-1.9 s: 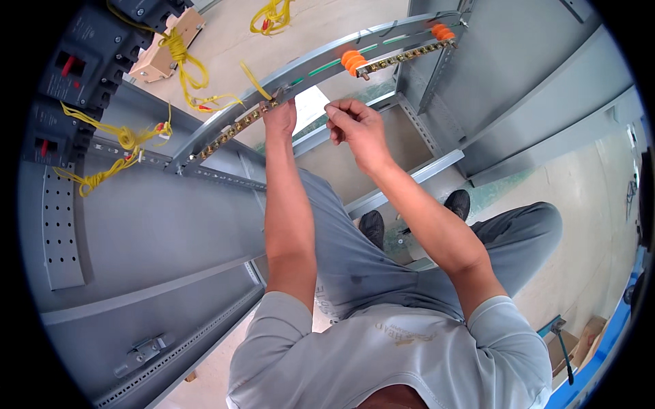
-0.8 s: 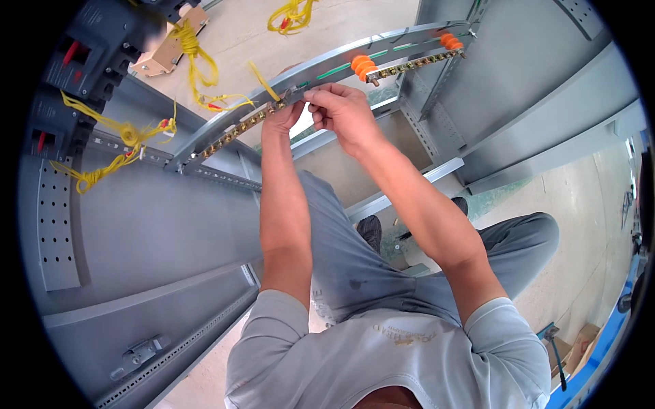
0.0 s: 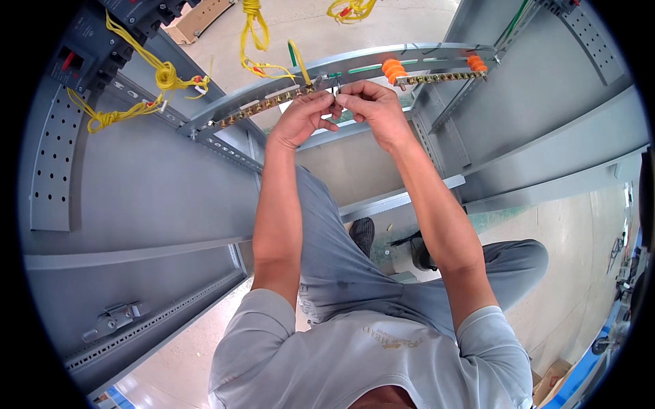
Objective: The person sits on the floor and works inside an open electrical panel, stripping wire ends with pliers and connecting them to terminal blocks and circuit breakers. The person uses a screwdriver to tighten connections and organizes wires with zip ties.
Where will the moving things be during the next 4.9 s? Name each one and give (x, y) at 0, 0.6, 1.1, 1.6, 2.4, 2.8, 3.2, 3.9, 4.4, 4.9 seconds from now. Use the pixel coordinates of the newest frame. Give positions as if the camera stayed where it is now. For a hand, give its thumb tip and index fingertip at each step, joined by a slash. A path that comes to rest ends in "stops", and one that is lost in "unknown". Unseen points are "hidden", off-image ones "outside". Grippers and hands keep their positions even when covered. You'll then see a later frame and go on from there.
left hand: (326, 96)/(337, 99) (330, 97)/(342, 100) (333, 102)/(343, 104) (330, 109)/(336, 105) (335, 117)/(339, 116) (317, 93)/(318, 83) (323, 93)/(326, 78) (330, 93)/(331, 83) (324, 94)/(330, 90) (316, 91)/(320, 81)
right hand: (342, 97)/(342, 96) (341, 97)/(341, 95) (343, 100)/(343, 99) (338, 101)/(339, 101) (338, 97)/(338, 98) (336, 93)/(335, 95) (340, 101)/(338, 101) (347, 100)/(346, 98) (337, 95)/(343, 91) (339, 83)/(347, 83)

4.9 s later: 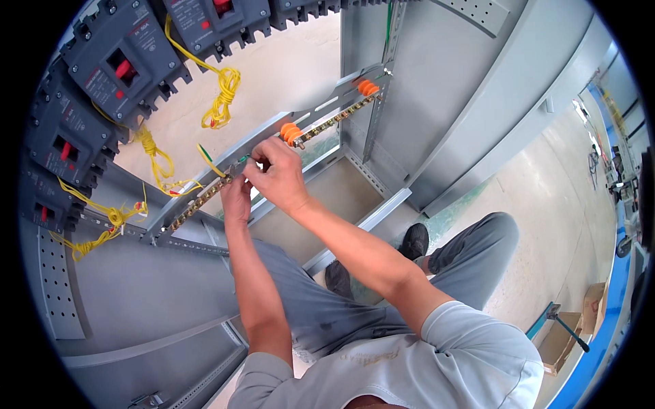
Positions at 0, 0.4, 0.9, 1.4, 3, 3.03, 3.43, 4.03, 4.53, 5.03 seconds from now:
bundle of black zip ties: (363, 273) (363, 273) (363, 273) (363, 273) (363, 273) (363, 273) (363, 273) hidden hidden (382, 262)
left hand: (242, 170)/(243, 158) (242, 169)/(239, 157) (244, 172)/(244, 164) (251, 172)/(257, 164) (260, 177)/(265, 173) (261, 177)/(266, 174) (262, 186)/(267, 182) (255, 182)/(262, 180) (279, 200)/(280, 203) (311, 200)/(306, 202)
right hand: (252, 161)/(258, 159) (262, 169)/(265, 162) (255, 163)/(258, 161) (257, 172)/(259, 172) (261, 173)/(264, 170) (261, 173)/(264, 170) (256, 174)/(260, 173) (254, 173)/(259, 173) (302, 206)/(302, 210) (392, 253)/(391, 250)

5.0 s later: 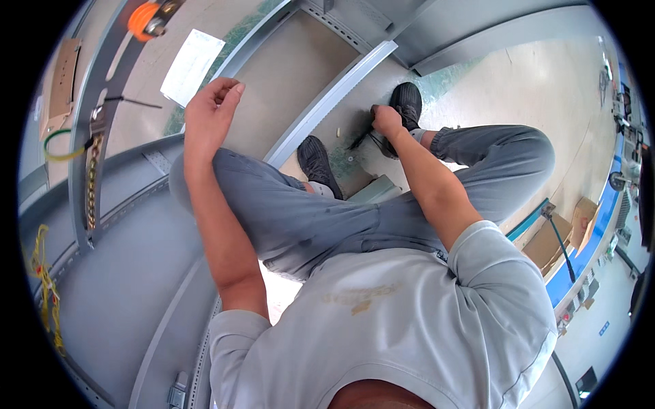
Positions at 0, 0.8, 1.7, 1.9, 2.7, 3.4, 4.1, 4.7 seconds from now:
bundle of black zip ties: (363, 135) (358, 120) (375, 116) stops
left hand: (242, 86)/(238, 89) (354, 131)/(356, 113) (408, 45)/(397, 31) unknown
right hand: (376, 119)/(374, 115) (363, 120)/(362, 120) (497, 56)/(493, 42) unknown

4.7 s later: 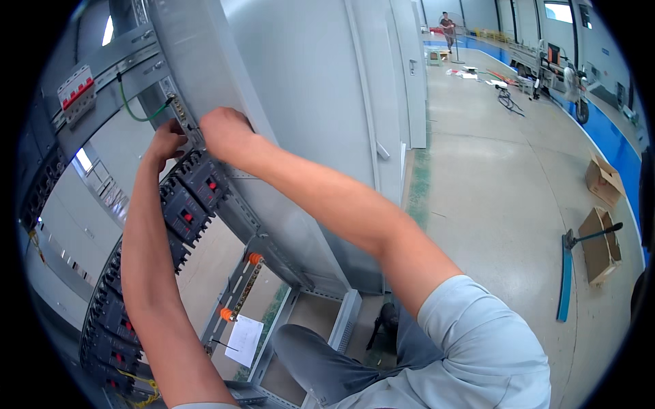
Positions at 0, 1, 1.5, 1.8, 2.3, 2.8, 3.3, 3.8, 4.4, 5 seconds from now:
right hand: (216, 137)/(215, 136) (197, 121)/(197, 124) (197, 126)/(194, 122) (197, 129)/(193, 124) (197, 128)/(194, 126) (194, 132)/(192, 130) (192, 132)/(197, 132) (191, 135)/(197, 134) (207, 138)/(209, 138) (199, 130)/(200, 131)

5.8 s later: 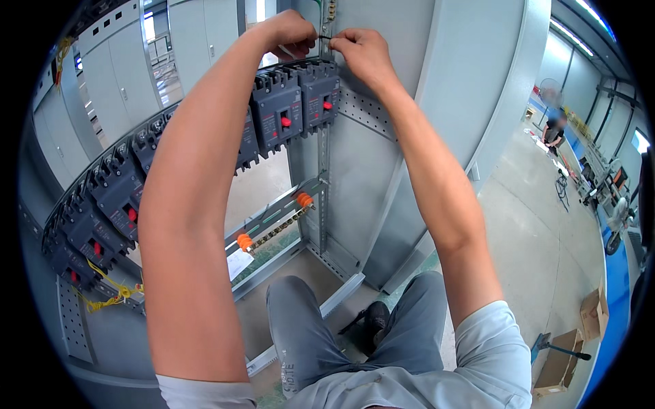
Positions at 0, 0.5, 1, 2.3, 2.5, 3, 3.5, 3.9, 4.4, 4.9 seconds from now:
black zip tie: (322, 38) (313, 38) (306, 38) hidden hidden hidden hidden hidden hidden (285, 32)
black zip tie: hidden hidden hidden hidden hidden hidden hidden (357, 310) (369, 301) (357, 215)
left hand: (316, 38)/(309, 46) (304, 43)/(302, 45) (295, 43)/(297, 46) (372, 229)/(380, 224) (351, 273)/(352, 268) (338, 299)/(338, 293) (357, 328)/(361, 318) (370, 325)/(369, 324) (359, 330)/(358, 334) (313, 179)/(308, 169)
right hand: (335, 44)/(334, 45) (321, 99)/(322, 96) (395, 248)/(394, 248) (382, 288)/(380, 285) (371, 304)/(368, 303) (368, 315)/(367, 316) (362, 316)/(363, 315) (368, 318)/(371, 316) (383, 297)/(385, 295) (360, 216)/(362, 211)

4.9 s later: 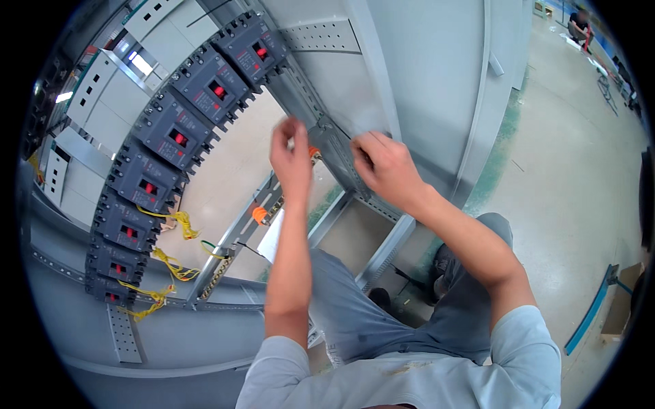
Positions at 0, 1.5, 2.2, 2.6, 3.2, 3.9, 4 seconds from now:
black zip tie: (360, 153) (325, 120) (324, 106) (319, 106) (334, 106) (307, 103) (308, 103)
left hand: (309, 129)/(303, 121) (303, 111)/(304, 97) (297, 105)/(294, 101) (292, 101)/(290, 97) (290, 106)/(289, 95) (304, 108)/(303, 97) (303, 109)/(302, 99)
right hand: (365, 154)/(364, 148) (342, 134)/(340, 127) (328, 108)/(328, 105) (326, 107)/(324, 103) (320, 111)/(318, 107) (323, 107)/(321, 103) (323, 106)/(321, 102)

